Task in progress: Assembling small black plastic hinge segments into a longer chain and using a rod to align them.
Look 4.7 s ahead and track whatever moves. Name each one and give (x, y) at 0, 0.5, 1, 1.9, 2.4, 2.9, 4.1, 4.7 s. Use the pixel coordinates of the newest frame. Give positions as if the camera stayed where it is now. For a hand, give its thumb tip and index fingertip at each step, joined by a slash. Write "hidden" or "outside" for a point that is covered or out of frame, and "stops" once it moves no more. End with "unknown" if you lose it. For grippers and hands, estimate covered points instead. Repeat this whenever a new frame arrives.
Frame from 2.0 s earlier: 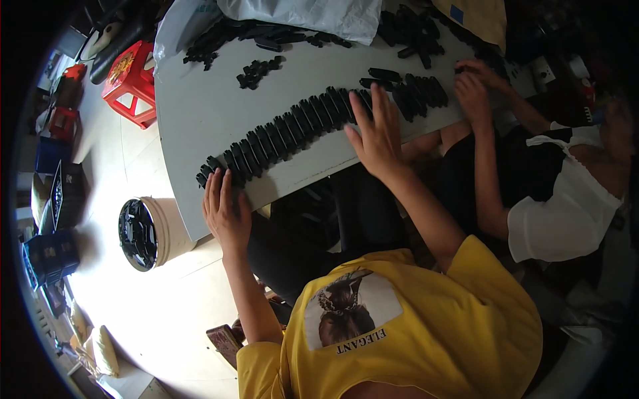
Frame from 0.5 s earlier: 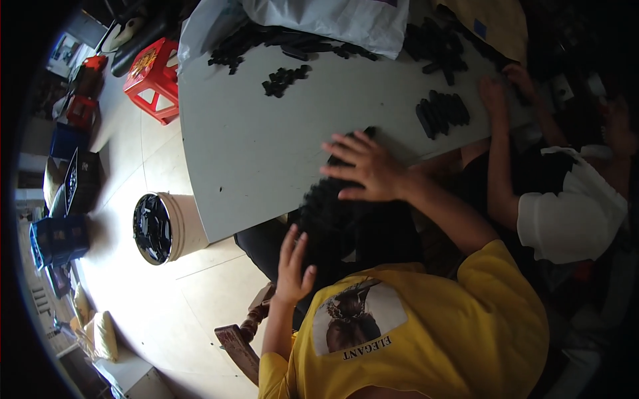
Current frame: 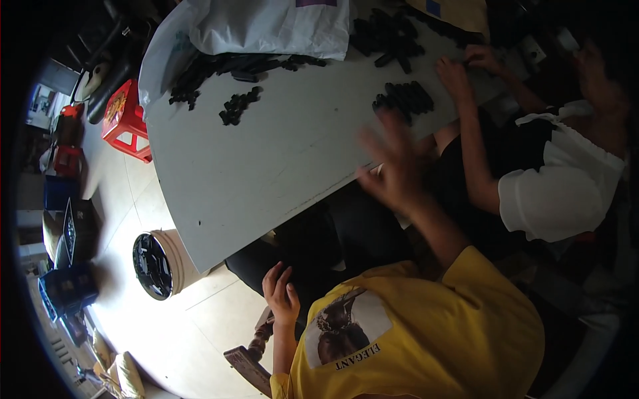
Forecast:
short row of black plastic pieces: (404, 100) (323, 148) (285, 166) (269, 181) (268, 178) (269, 174) (271, 177) (266, 183)
white rod: hidden hidden hidden (432, 247) (326, 190) (276, 141) (246, 160) (228, 167)
left hand: (291, 282)/(289, 268) (289, 250)/(293, 231) (290, 187)/(289, 155) (276, 206)/(271, 173) (284, 207)/(276, 181) (285, 205)/(278, 180) (264, 218)/(256, 204) (264, 227)/(254, 212)
right hand: (357, 178)/(360, 137) (305, 173)/(303, 140) (409, 194)/(408, 177) (427, 263)/(430, 254) (329, 215)/(314, 189) (299, 173)/(276, 140) (271, 187)/(240, 152) (244, 184)/(220, 154)

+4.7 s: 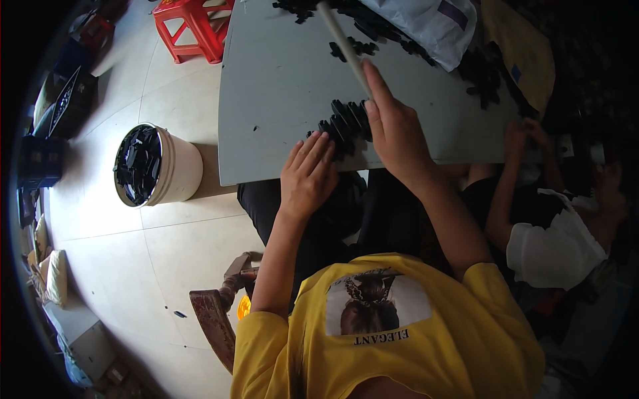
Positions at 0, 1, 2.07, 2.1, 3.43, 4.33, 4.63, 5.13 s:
white rod: (363, 80) (329, 116) (373, 98) (375, 97) (371, 104) (428, 247) hidden hidden
left hand: (331, 162)/(334, 142) (353, 153)/(354, 133) (339, 162)/(343, 142) (338, 164)/(342, 144) (327, 181)/(333, 160) (344, 191)/(349, 180) (354, 153)/(361, 143) (334, 111)/(337, 87)
right hand: (365, 105)/(368, 64) (354, 120)/(342, 107) (379, 126)/(375, 86) (380, 126)/(379, 83) (378, 138)/(370, 99) (413, 262)/(417, 258) (418, 259)/(421, 253) (454, 99)/(461, 84)

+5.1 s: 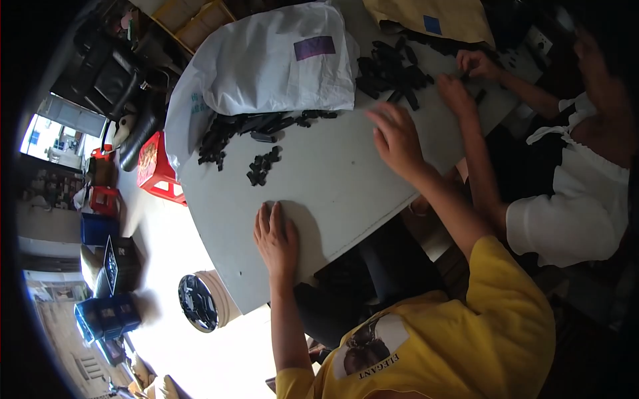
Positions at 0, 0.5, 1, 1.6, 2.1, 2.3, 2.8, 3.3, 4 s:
pile of long black plastic pieces: (392, 74) (389, 84) (339, 168) (270, 189) stops
handful of small black plastic clips: hidden hidden hidden hidden hidden hidden (425, 49) (408, 71) (333, 133)
left hand: (287, 222)/(276, 203) (288, 224)/(276, 205) (289, 223)/(265, 202) (277, 222)/(256, 206) (273, 227)/(249, 213) (276, 228)/(252, 214) (276, 229)/(253, 214) (280, 224)/(254, 208) (290, 218)/(268, 200)
right hand: (376, 130)/(369, 111) (368, 99)/(375, 74) (318, 190)/(318, 153) (351, 129)/(357, 106) (418, 51)/(425, 42) (435, 46)/(453, 40) (419, 48)/(443, 39) (383, 78)/(400, 58) (319, 149)/(329, 117)

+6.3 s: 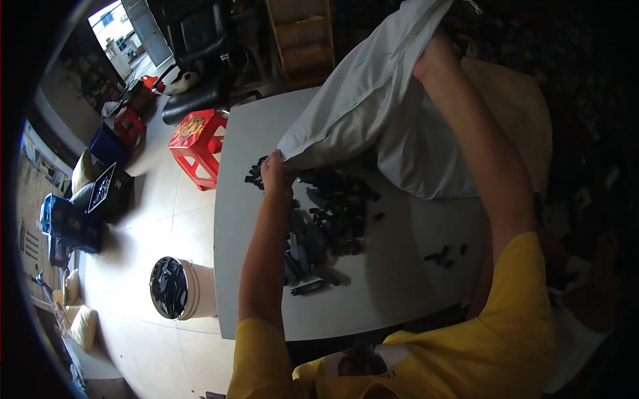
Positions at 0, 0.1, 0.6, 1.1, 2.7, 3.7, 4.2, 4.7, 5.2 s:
white woven sack with green print: (384, 110) (391, 107) (403, 80) (415, 80) (418, 89) (398, 103) (369, 85) (323, 65) (308, 90)
left hand: (271, 143)/(283, 150) (270, 142)/(275, 147) (216, 20)/(213, 16) unknown
right hand: (418, 8)/(402, 6) (432, 10)/(416, 6) outside (567, 13)/(555, 8) (543, 102)/(533, 99) (548, 54)/(532, 48) (486, 122)/(482, 129) (456, 94)/(456, 97) (404, 132)/(423, 105)

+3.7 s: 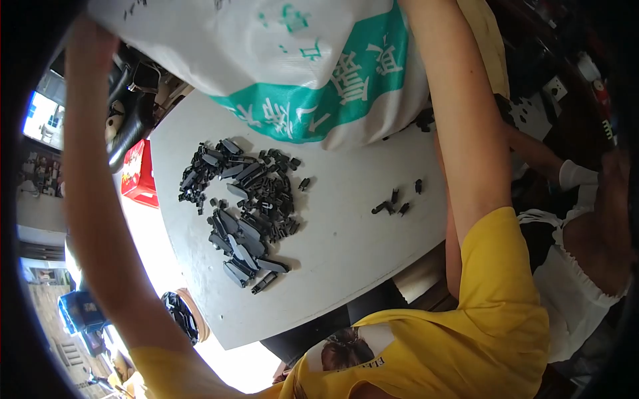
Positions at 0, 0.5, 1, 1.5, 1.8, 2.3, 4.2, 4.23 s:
white woven sack with green print: (290, 55) (259, 51) (203, 58) (200, 89) (186, 114) (155, 79) outside outside
right hand: outside (385, 32)/(389, 41) (314, 20)/(322, 22) (277, 93)/(282, 54) (322, 197)/(323, 164) (299, 189)/(292, 171) (329, 310)/(322, 304) (335, 311)/(329, 306)

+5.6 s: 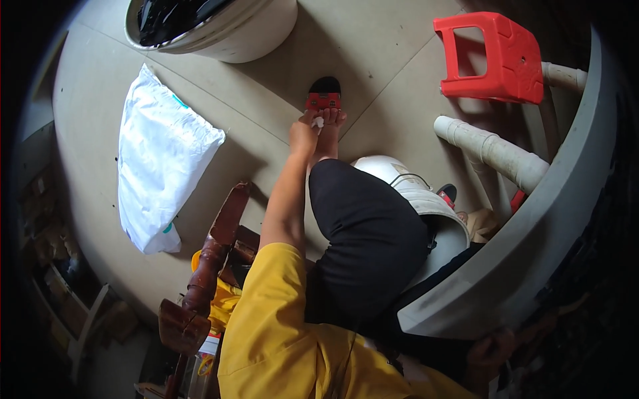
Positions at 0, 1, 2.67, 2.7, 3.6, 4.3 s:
left hand: (321, 124)/(317, 112) (489, 180)/(498, 173) (320, 139)/(321, 119) stops
right hand: (485, 340)/(492, 334) (471, 322)/(472, 323) (490, 331)/(496, 325) stops

